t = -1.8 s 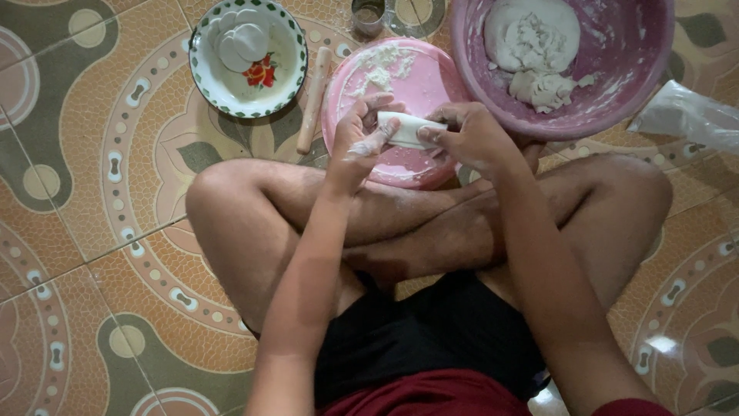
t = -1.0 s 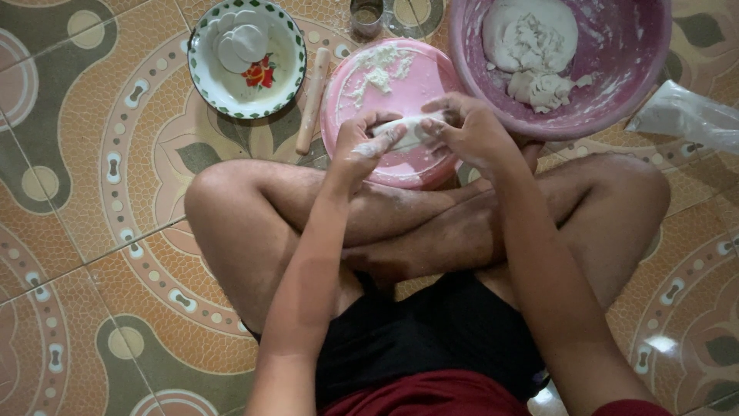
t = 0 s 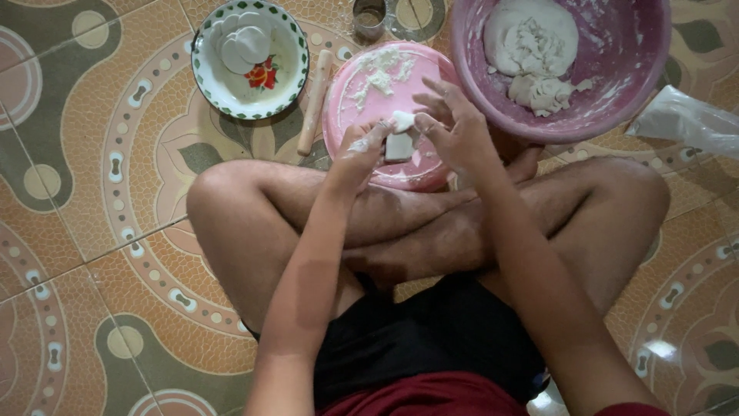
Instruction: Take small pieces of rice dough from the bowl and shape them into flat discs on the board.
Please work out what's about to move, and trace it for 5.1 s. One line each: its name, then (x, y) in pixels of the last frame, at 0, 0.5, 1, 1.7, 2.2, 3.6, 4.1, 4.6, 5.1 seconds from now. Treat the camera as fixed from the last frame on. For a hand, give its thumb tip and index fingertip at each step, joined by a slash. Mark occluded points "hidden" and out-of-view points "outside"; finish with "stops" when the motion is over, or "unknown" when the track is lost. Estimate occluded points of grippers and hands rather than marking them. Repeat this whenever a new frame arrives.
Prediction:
small piece of white rice dough: (400, 136) (408, 131) (398, 134) (407, 123) (406, 119) (415, 118) (413, 126) (416, 124) (409, 131)
left hand: (398, 119)/(403, 130) (404, 116)/(409, 128) (388, 125)/(393, 129) (403, 113)/(398, 116) (401, 117)/(401, 111) (414, 128)/(407, 106) (410, 122)/(407, 112) (404, 123)/(403, 112) (403, 119)/(401, 111)
right hand: (419, 120)/(425, 76) (418, 138)/(419, 116) (408, 156)/(395, 119) (402, 133)/(403, 115) (402, 126)/(406, 120) (419, 112)/(417, 116) (416, 120)/(418, 122) (419, 117)/(418, 111) (412, 116)/(407, 113)

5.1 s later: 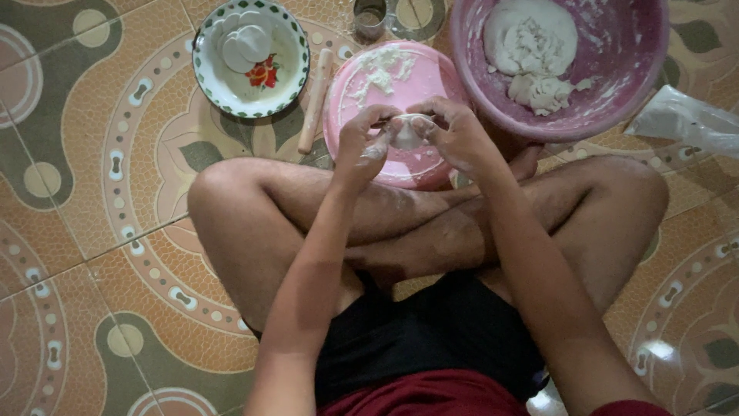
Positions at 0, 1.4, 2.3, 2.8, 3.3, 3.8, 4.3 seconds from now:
small piece of white rice dough: (409, 129) (406, 122) (408, 123) (412, 119) (411, 112) (405, 120) (405, 125)
left hand: (402, 118)/(401, 110) (408, 127)/(404, 124) (405, 120)/(400, 113) (413, 121)/(408, 113) (410, 128)/(403, 119) (403, 124)/(396, 119) (410, 128)/(406, 125)
right hand: (411, 115)/(406, 112) (416, 125)/(416, 123) (410, 123)/(415, 123) (415, 111)/(418, 117) (416, 109)/(422, 113) (411, 121)/(420, 102) (415, 121)/(417, 122)

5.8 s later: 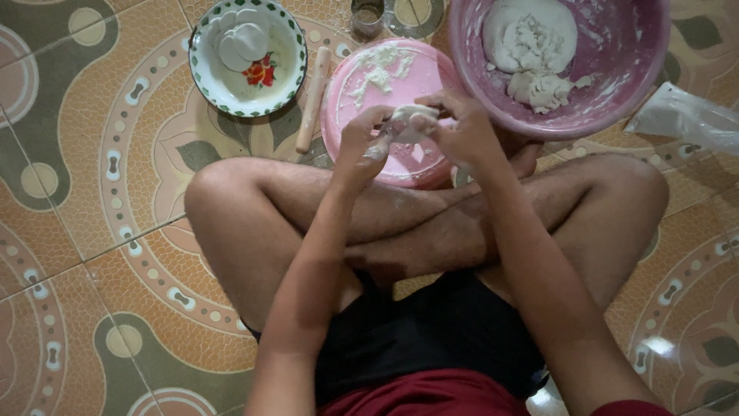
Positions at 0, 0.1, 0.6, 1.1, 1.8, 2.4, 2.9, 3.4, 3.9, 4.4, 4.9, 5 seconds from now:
small piece of white rice dough: (411, 119) (411, 126) (411, 123) (408, 112) (408, 113) (405, 114) (408, 118) (404, 121) (406, 124) (407, 121) (409, 137) (411, 141)
right hand: (415, 128)/(418, 112) (418, 118)/(418, 114) (426, 112)/(423, 118) (430, 117)/(422, 112) (421, 127)/(420, 113) (427, 118)/(425, 107) (419, 115)/(425, 111) (406, 131)/(412, 113) (408, 125)/(415, 122) (416, 125)/(419, 120) (425, 118)/(427, 117) (422, 127)/(423, 119)

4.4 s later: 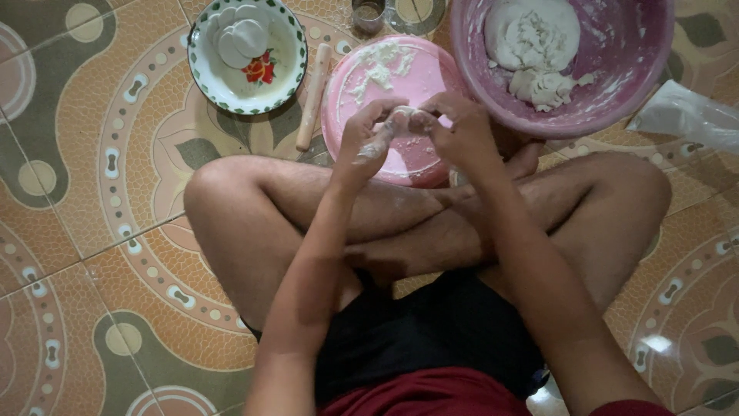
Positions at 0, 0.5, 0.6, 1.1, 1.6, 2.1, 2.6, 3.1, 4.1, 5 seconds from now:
small piece of white rice dough: (408, 118) (410, 135) (412, 138) (418, 138) (417, 125) (408, 114) (411, 128) (412, 115) (403, 114) (397, 109)
left hand: (405, 109)/(406, 99) (418, 127)/(412, 111) (412, 123)/(411, 114) (410, 126)/(411, 121) (413, 139)/(416, 118) (418, 127)/(403, 109) (420, 134)/(410, 120) (415, 127)/(399, 99) (405, 130)/(398, 108) (414, 121)/(393, 95)
right hand: (417, 122)/(420, 118) (426, 116)/(428, 114) (423, 125)/(425, 117) (422, 126)/(426, 118) (423, 121)/(422, 105) (427, 123)/(431, 116) (431, 120)/(435, 120) (424, 121)/(431, 117) (416, 132)/(430, 124) (411, 129)/(424, 120)

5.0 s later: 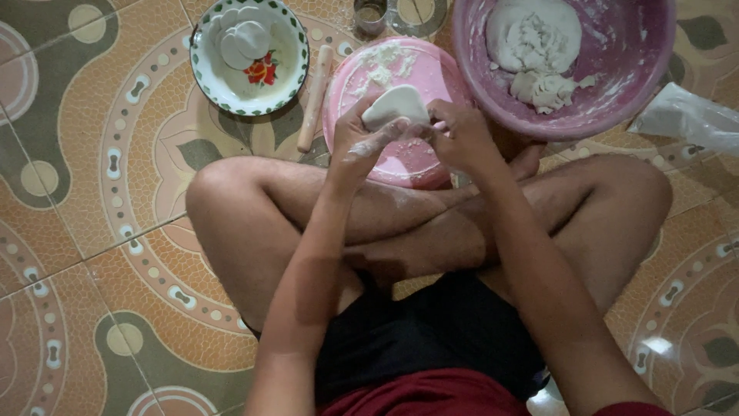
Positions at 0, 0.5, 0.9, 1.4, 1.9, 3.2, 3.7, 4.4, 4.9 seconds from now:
small piece of white rice dough: (397, 110) (402, 117) (410, 121) (410, 121) (415, 120) (414, 126) (413, 126) (417, 120) (410, 121)
left hand: (414, 122)/(394, 95) (409, 124)/(402, 114) (400, 121)/(403, 110) (398, 125)/(400, 122) (412, 124)/(411, 108) (410, 128)/(407, 116) (410, 130)/(409, 119) (406, 125)/(413, 113) (406, 123)/(412, 114)
right hand: (412, 129)/(424, 121) (414, 137)/(428, 129) (420, 134)/(436, 127) (420, 131)/(426, 119) (432, 119)/(430, 116) (432, 118)/(435, 121) (432, 133)/(434, 125) (434, 117)/(438, 121) (412, 125)/(417, 113)

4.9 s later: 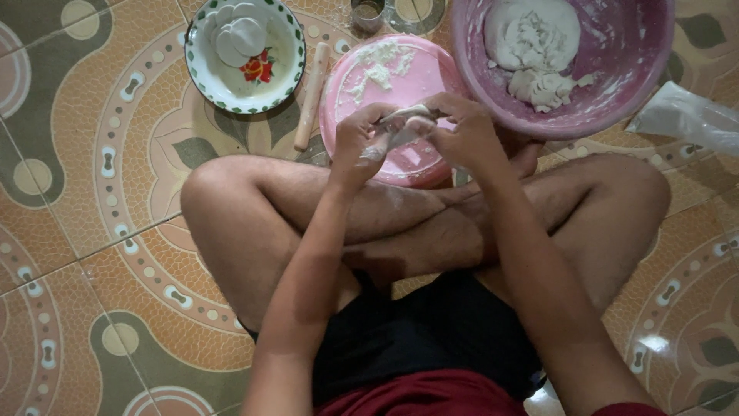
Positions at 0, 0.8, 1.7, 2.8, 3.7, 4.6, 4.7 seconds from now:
small piece of white rice dough: (408, 121) (411, 126) (389, 100) (369, 94) (415, 119) stops
left hand: (404, 122)/(410, 114) (411, 133)/(402, 116) (319, 75)/(385, 55) (303, 75)/(367, 48) (367, 92)/(419, 88) (365, 86)/(425, 77) (354, 89)/(425, 78)
right hand: (410, 125)/(415, 113) (421, 124)/(427, 120) (422, 71)/(418, 56) (409, 94)/(416, 94) (413, 81)/(440, 66) (442, 80)/(463, 100) (441, 85)/(458, 103)

